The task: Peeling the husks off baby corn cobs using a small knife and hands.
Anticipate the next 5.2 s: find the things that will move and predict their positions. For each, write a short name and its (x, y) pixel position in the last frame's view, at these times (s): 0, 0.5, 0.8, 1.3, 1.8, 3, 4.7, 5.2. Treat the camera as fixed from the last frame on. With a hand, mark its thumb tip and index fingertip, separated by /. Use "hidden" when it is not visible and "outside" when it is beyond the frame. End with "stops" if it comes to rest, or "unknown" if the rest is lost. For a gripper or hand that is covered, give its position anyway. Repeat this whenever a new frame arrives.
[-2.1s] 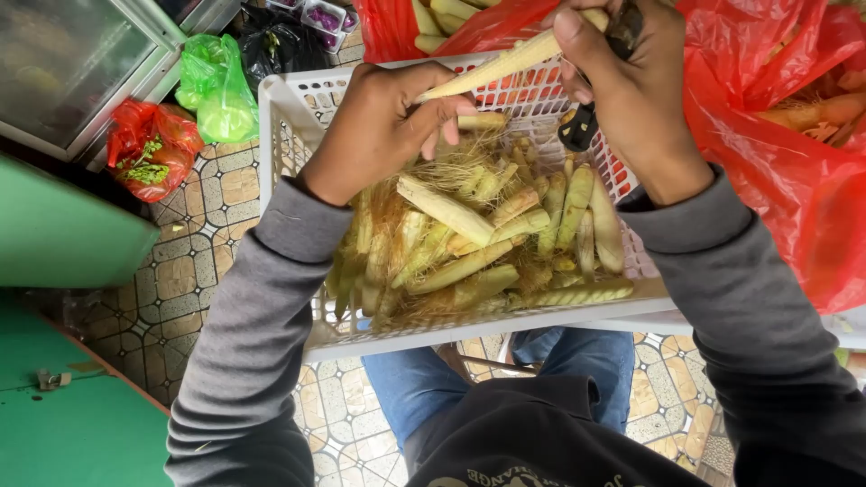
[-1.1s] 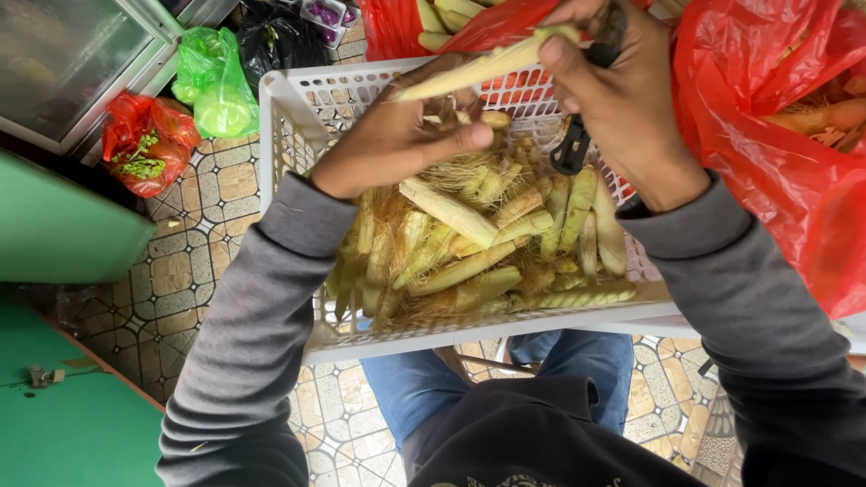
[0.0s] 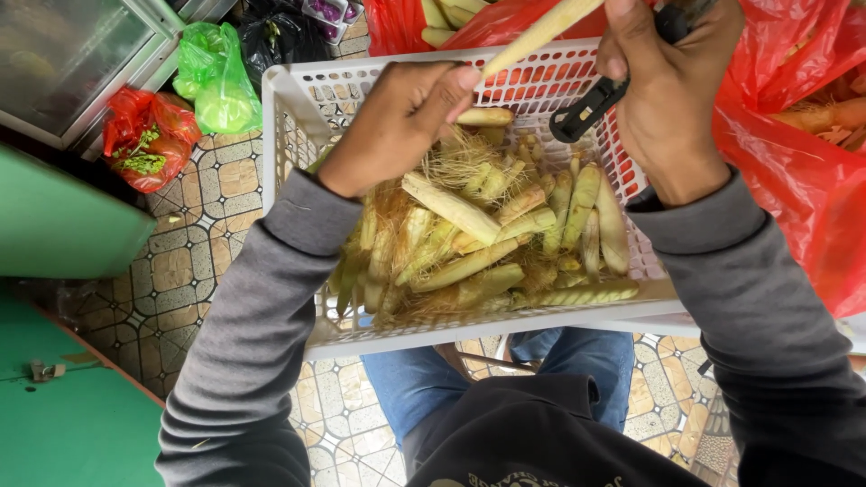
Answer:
black utility knife: (620, 78) (618, 79) (617, 79) (613, 82) (597, 90) (597, 77) hidden hidden
slender peeled baby corn: (544, 30) (540, 44) (540, 41) (547, 57) (529, 76) (501, 39) hidden hidden
left hand: (466, 78)/(455, 120) (479, 83)/(470, 119) (474, 77)/(467, 116) (473, 88)/(493, 105) (496, 99)/(500, 113) (372, 22)/(414, 45) (458, 169)/(474, 134) (467, 152)/(481, 113)
right hand: (621, 2)/outside outside outside outside/(613, 5) (580, 19)/(568, 27) (528, 53)/(551, 33) unknown

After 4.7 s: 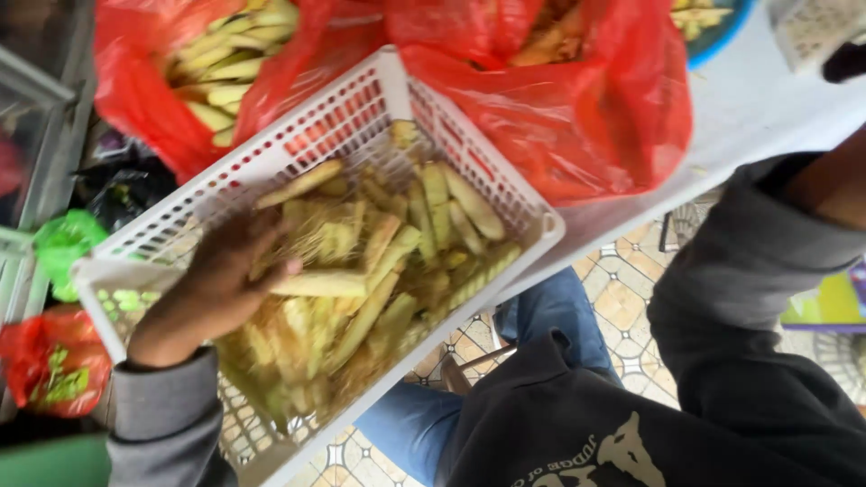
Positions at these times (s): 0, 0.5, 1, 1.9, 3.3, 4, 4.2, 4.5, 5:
black utility knife: hidden hidden (477, 217) (495, 190) (498, 172) (441, 234) (435, 232) (438, 227) (438, 224)
plump pale green baby corn: hidden hidden (330, 244) (405, 181) (371, 200) (391, 207) (397, 208) (402, 207) (403, 212)
left hand: (293, 258)/(297, 215) (297, 236)/(295, 193) (329, 274)/(328, 229) (398, 159)/(392, 148) (344, 217)/(360, 181) (408, 234)/(371, 187) (407, 231)/(367, 195) (402, 230)/(373, 197) (406, 238)/(379, 198)

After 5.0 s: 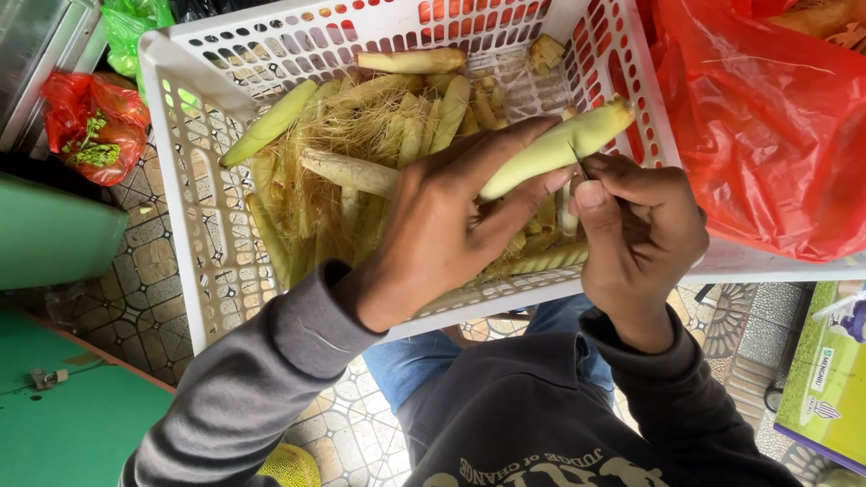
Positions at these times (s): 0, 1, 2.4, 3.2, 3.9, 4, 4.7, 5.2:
black utility knife: (586, 183) (590, 182) (562, 189) (563, 176) (527, 156) (527, 158) (587, 175) (622, 160)
plump pale green baby corn: (558, 149) (561, 143) (524, 171) (449, 97) (460, 101) (459, 103) (488, 102) (538, 125)
left hand: (538, 181)/(542, 118) (555, 187)/(545, 113) (505, 160)/(525, 192) (423, 102)/(470, 51) (463, 122)/(464, 63) (460, 123)/(455, 72) (457, 121)/(470, 51) (485, 130)/(491, 73)
right hand: (589, 191)/(603, 184) (592, 195)/(607, 186) (571, 198)/(580, 181) (580, 175)/(581, 170) (524, 147)/(520, 121) (525, 144)/(517, 126) (562, 93)/(560, 40) (585, 94)/(589, 52)

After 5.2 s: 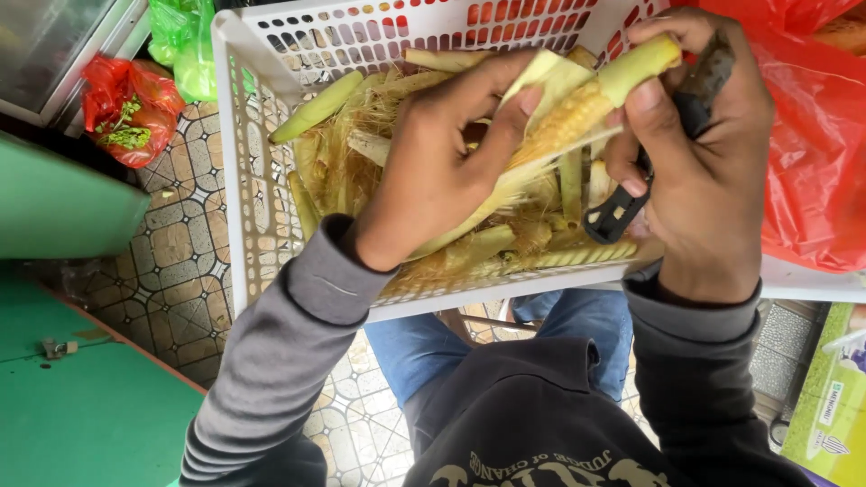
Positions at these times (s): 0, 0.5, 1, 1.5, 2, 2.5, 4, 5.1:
black utility knife: (666, 142) (701, 136) (702, 137) (698, 141) (735, 138) (660, 154) outside (729, 367)
plump pale green baby corn: (589, 108) (616, 99) (634, 100) (643, 94) (713, 70) (598, 105) outside hidden
pale green split corn husk: (534, 84) (496, 77) (426, 128) (426, 128) (426, 128) (426, 128) hidden hidden
left hand: (539, 110)/(549, 59) (513, 85)/(524, 41) (577, 172)/(604, 134) (540, 166)/(569, 82) (553, 140)/(516, 22) (573, 142)/(585, 137) (478, 181)/(475, 122) (436, 157)/(442, 135)
right hand: (638, 78)/(641, 45) (708, 72)/(741, 12) (698, 89)/(687, 14) (717, 66)/(686, 49) (813, 57)/(742, 77) (665, 100)/(637, 97) outside (787, 341)/(777, 329)

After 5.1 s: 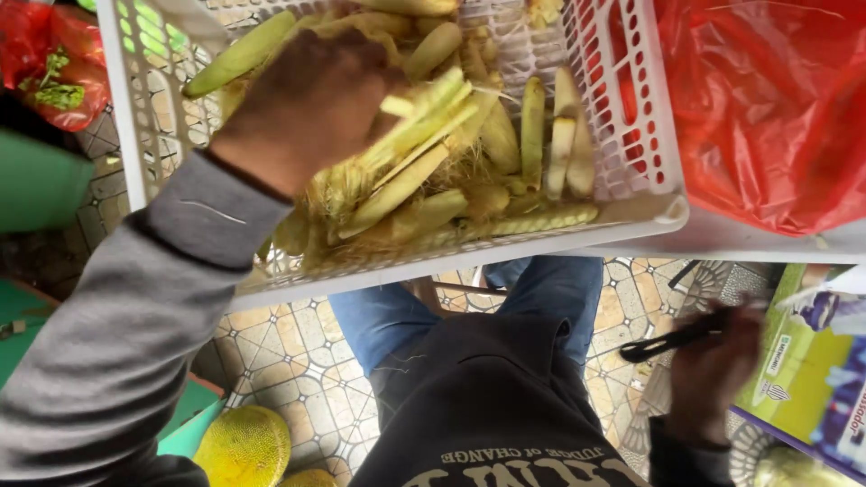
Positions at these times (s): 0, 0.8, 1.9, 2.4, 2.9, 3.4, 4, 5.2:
black utility knife: (690, 333) (680, 303) (692, 297) (700, 298) (696, 294) (664, 176) (601, 135) (585, 83)
whitish baby corn with brown stem: (560, 154) (560, 154) (560, 154) (549, 158) (581, 83) (533, 95) (526, 28) (536, 49)
tapered yellow-green baby corn: (433, 50) (467, 43) (501, 17) stops
left hand: (383, 114)/(389, 88) (431, 49)/(443, 46) (541, 116)/(554, 107) (540, 136)/(542, 136) (558, 86)/(580, 35) (544, 70)/(601, 55) (535, 60)/(553, 3) (542, 86)/(549, 3)
right hand: (747, 307)/(739, 294) (736, 271)/(728, 272) (752, 270)/(737, 271) (757, 272)/(746, 272) (751, 271)/(739, 267) (661, 188)/(661, 142) (613, 125)/(626, 107) (586, 88)/(599, 75)

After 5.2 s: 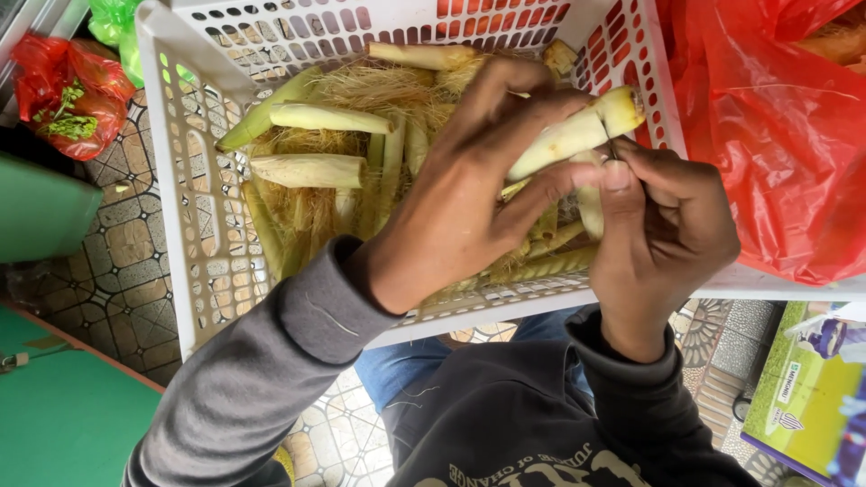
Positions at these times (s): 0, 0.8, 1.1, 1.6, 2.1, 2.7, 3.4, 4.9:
black utility knife: (614, 162) (626, 166) (625, 165) (626, 169) (613, 162) (610, 210) (590, 171) (712, 176)
whitish baby corn with brown stem: (571, 135) (579, 139) (579, 134) (586, 132) (574, 121) (581, 117) (543, 77) (619, 145)
left hand: (573, 163)/(584, 97) (577, 161)/(583, 108) (583, 162)/(579, 99) (578, 169)/(584, 110) (556, 131)/(569, 126) (565, 152)/(589, 107) (539, 114)/(547, 52) (527, 127)/(525, 117)
right hand: (617, 168)/(628, 154) (630, 180)/(639, 168) (628, 183)/(639, 174) (638, 179)/(647, 170) (616, 173)/(625, 162) (631, 203)/(649, 191) (581, 152)/(586, 145) (700, 137)/(709, 82)

